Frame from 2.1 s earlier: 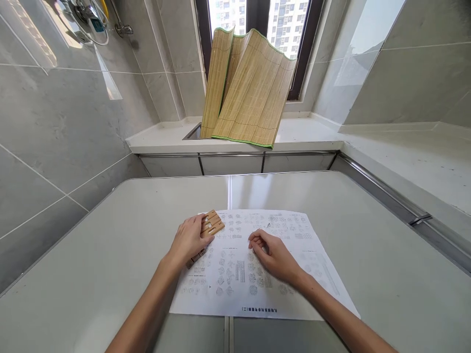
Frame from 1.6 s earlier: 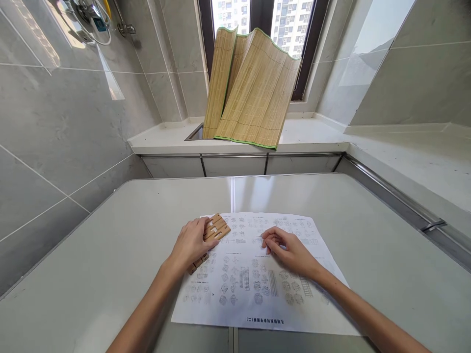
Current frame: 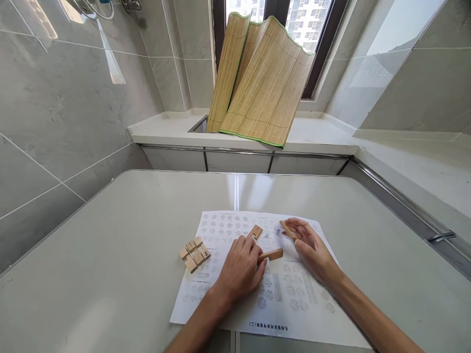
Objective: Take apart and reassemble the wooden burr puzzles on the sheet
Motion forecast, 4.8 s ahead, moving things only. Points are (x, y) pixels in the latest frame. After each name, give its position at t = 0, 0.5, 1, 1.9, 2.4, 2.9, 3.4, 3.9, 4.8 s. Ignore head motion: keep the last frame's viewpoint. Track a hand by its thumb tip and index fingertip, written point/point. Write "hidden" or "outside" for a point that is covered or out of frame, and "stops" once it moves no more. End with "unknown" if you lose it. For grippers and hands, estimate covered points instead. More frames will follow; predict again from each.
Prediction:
flat brown wooden puzzle piece with slot: (288, 231) (289, 235) (286, 244) (280, 253) (280, 254) (267, 242) (242, 223) (240, 221) (248, 226)
flat brown notched wooden puzzle piece: (271, 256) (275, 246) (275, 249) (279, 251) (280, 253) (266, 241) (242, 226) (239, 227) (248, 230)
flat brown notched wooden puzzle piece: (255, 233) (255, 233) (255, 233) (255, 233) (255, 233) (255, 233) (255, 233) (258, 236) (278, 228)
left hand: (263, 260)/(262, 263) (272, 248)/(270, 260) (270, 250)/(271, 262) (274, 250)/(268, 266) (275, 247)/(275, 266) (264, 241)/(265, 256) (245, 227)/(251, 235) (242, 226)/(250, 229) (248, 230)/(256, 234)
right hand: (295, 239)/(287, 223) (308, 246)/(284, 225) (301, 263)/(278, 230) (290, 281)/(273, 236) (292, 283)/(272, 238) (290, 265)/(275, 231) (260, 256)/(262, 231) (256, 248)/(264, 224) (282, 227)/(277, 230)

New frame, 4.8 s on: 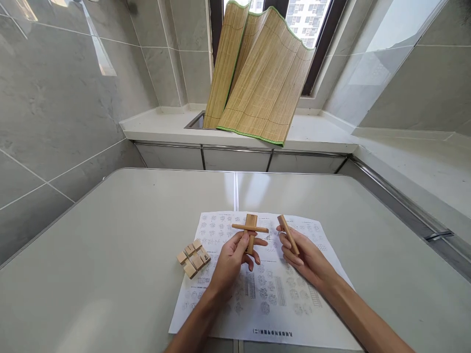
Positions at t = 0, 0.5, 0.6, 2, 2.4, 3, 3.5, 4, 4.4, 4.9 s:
flat brown wooden puzzle piece with slot: (250, 228) (251, 229) (256, 233) (253, 232) (252, 232) (254, 234) (258, 237) (267, 240) (274, 241) (275, 231)
flat brown notched wooden puzzle piece: (250, 233) (252, 234) (256, 237) (253, 237) (254, 238) (258, 240) (265, 244) (270, 247) (272, 245) (275, 232)
flat brown notched wooden puzzle piece: (288, 234) (288, 236) (289, 235) (279, 226) (277, 231) (275, 235) (270, 237) (269, 238) (268, 238) (275, 230)
left hand: (251, 233)/(259, 237) (251, 236)/(259, 238) (255, 238)/(263, 243) (255, 238)/(259, 240) (255, 239)/(260, 241) (260, 241)/(267, 244) (264, 246)/(272, 252) (272, 254)/(271, 267) (269, 251)/(272, 270) (250, 233)/(256, 259)
right hand: (286, 229)/(280, 232) (288, 228)/(279, 234) (289, 228)/(278, 231) (284, 233)/(280, 225) (284, 235)/(279, 228) (283, 235)/(279, 230) (278, 242)/(273, 237) (274, 246)/(270, 245) (277, 248)/(274, 247) (280, 240)/(273, 235)

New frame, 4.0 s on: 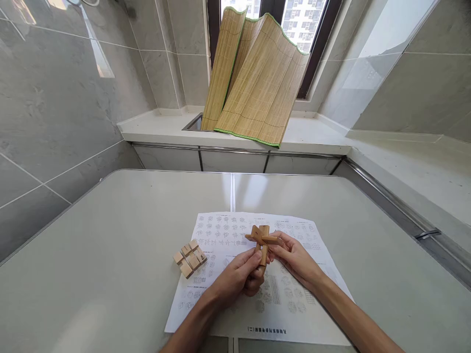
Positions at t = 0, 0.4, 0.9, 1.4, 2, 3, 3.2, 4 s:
flat brown wooden puzzle piece with slot: (261, 239) (268, 240) (269, 231) (301, 213) (303, 221) stops
flat brown notched wooden puzzle piece: (263, 246) (266, 244) (269, 231) (299, 214) (303, 221) stops
flat brown notched wooden puzzle piece: (263, 237) (262, 237) (269, 230) (297, 212) (303, 220) stops
pale notched wooden block with black mark: (194, 264) (194, 264) (194, 264) (194, 264) (195, 262) (265, 254) (267, 253) (271, 247)
pale notched wooden block: (190, 258) (190, 258) (190, 258) (190, 258) (192, 257) (265, 257) (258, 250) (258, 250)
pale notched wooden block: (186, 251) (186, 251) (186, 251) (186, 251) (188, 249) (249, 255) (248, 255) (252, 246)
left hand: (266, 252)/(265, 266) (263, 250)/(266, 269) (245, 232)/(251, 258) (244, 242)/(234, 261) (202, 262)/(189, 238) (255, 276)/(249, 243) (255, 275)/(250, 242) (261, 263)/(253, 229)
right hand: (268, 245)/(265, 244) (271, 247)/(269, 247) (274, 240)/(268, 235) (299, 219)/(300, 210) (292, 226)/(295, 222) (267, 277)/(260, 239) (269, 270)/(263, 242) (272, 268)/(267, 230)

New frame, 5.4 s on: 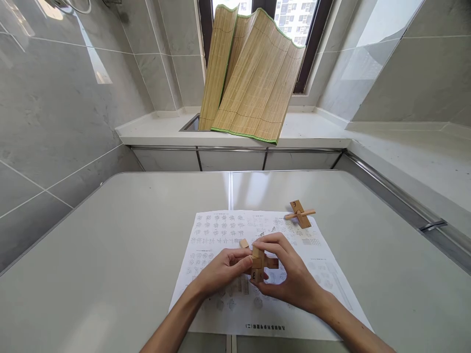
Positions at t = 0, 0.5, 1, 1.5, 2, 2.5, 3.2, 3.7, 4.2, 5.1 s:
pale notched wooden block with black mark: (258, 265) (256, 262) (248, 248) (230, 233) (241, 240) (255, 248) (245, 259) (249, 253) (253, 257) (253, 256)
pale notched wooden block: (244, 245) (244, 245) (246, 250) (246, 254) (258, 239) (259, 245) (250, 259) (252, 252) (253, 255) (252, 256)
pale notched wooden block: (263, 262) (264, 262) (254, 250) (236, 232) (239, 243) (251, 248) (245, 254) (247, 249) (250, 252) (253, 256)
left hand: (256, 258)/(271, 266) (262, 257)/(272, 266) (252, 246)/(258, 258) (233, 229)/(241, 241) (243, 240)/(241, 240) (250, 246)/(251, 244) (239, 238)/(249, 247) (262, 271)/(254, 240) (266, 280)/(257, 244) (265, 282)/(258, 240)
right hand: (262, 274)/(255, 246) (258, 268)/(253, 243) (252, 271)/(258, 235) (252, 264)/(251, 254) (267, 239)/(264, 236) (266, 249)/(265, 244) (257, 267)/(255, 258) (260, 255)/(261, 252) (261, 258)/(260, 255) (262, 251)/(259, 261)

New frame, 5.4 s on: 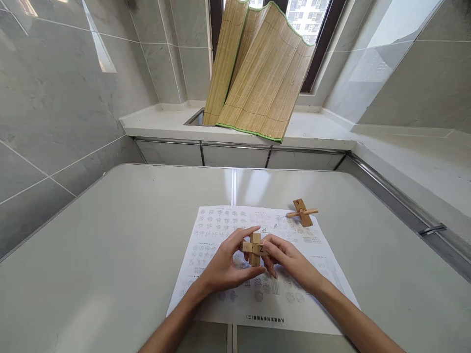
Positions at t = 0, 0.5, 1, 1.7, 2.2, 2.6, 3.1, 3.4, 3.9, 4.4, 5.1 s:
flat brown wooden puzzle piece with slot: (302, 213) (302, 213) (302, 213) (302, 213) (302, 213) (302, 213) (302, 213) (302, 210) (308, 208) (265, 233) (252, 243)
flat brown notched wooden puzzle piece: (302, 213) (302, 213) (302, 213) (302, 213) (302, 213) (302, 213) (302, 213) (301, 210) (307, 209) (264, 236) (252, 243)
flat brown notched wooden puzzle piece: (302, 213) (302, 213) (302, 213) (302, 213) (302, 213) (302, 213) (302, 213) (301, 207) (308, 206) (265, 230) (249, 239)
pale notched wooden block with black mark: (255, 249) (283, 218) (285, 213) stops
pale notched wooden block: (255, 249) (283, 218) (285, 213) stops
pale notched wooden block: (255, 249) (283, 218) (285, 213) stops
left hand: (265, 269)/(261, 229) (257, 264)/(254, 234) (252, 252)/(255, 239) (246, 244)/(250, 242) (243, 245)/(245, 249) (245, 246)/(246, 250) (246, 246)/(246, 250) (246, 246)/(247, 250) (246, 246)/(247, 251) (257, 250)/(249, 221) (262, 257)/(254, 227)
right hand: (265, 241)/(266, 258) (286, 220)/(287, 219) (267, 232)/(270, 242) (271, 229)/(271, 232) (271, 224)/(273, 240) (275, 221)/(281, 241) (286, 214)/(291, 235) (305, 208)/(306, 225) (306, 206)/(302, 220) (265, 244)/(266, 261) (260, 252)/(268, 271)

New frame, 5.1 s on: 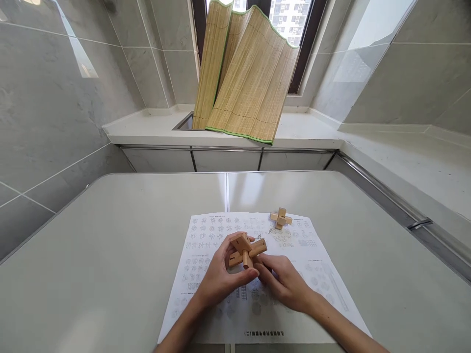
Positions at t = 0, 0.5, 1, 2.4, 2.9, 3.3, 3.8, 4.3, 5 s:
flat brown wooden puzzle piece with slot: (248, 252) (248, 249) (248, 251) (255, 242) (265, 240) (265, 243) (268, 249) (269, 254) (271, 253)
flat brown notched wooden puzzle piece: (248, 252) (248, 250) (250, 251) (248, 247) (258, 237) (255, 239) (255, 245) (255, 252) (256, 251)
flat brown notched wooden puzzle piece: (244, 249) (245, 251) (247, 253) (251, 263) (207, 229) (201, 231) (196, 235) stops
left hand: (257, 273)/(248, 237) (258, 274)/(242, 232) (260, 283)/(243, 230) (259, 275)/(257, 264) (212, 225)/(210, 222) (203, 228)/(205, 231) (210, 228)/(210, 226) (246, 245)/(248, 252) (245, 245)/(247, 253)
right hand: (255, 265)/(265, 284) (259, 256)/(259, 270) (259, 255)/(249, 258) (262, 245)/(267, 269) (271, 234)/(263, 249) (273, 239)/(260, 231) (271, 246)/(261, 238) (270, 247)/(263, 246) (271, 251)/(267, 245)

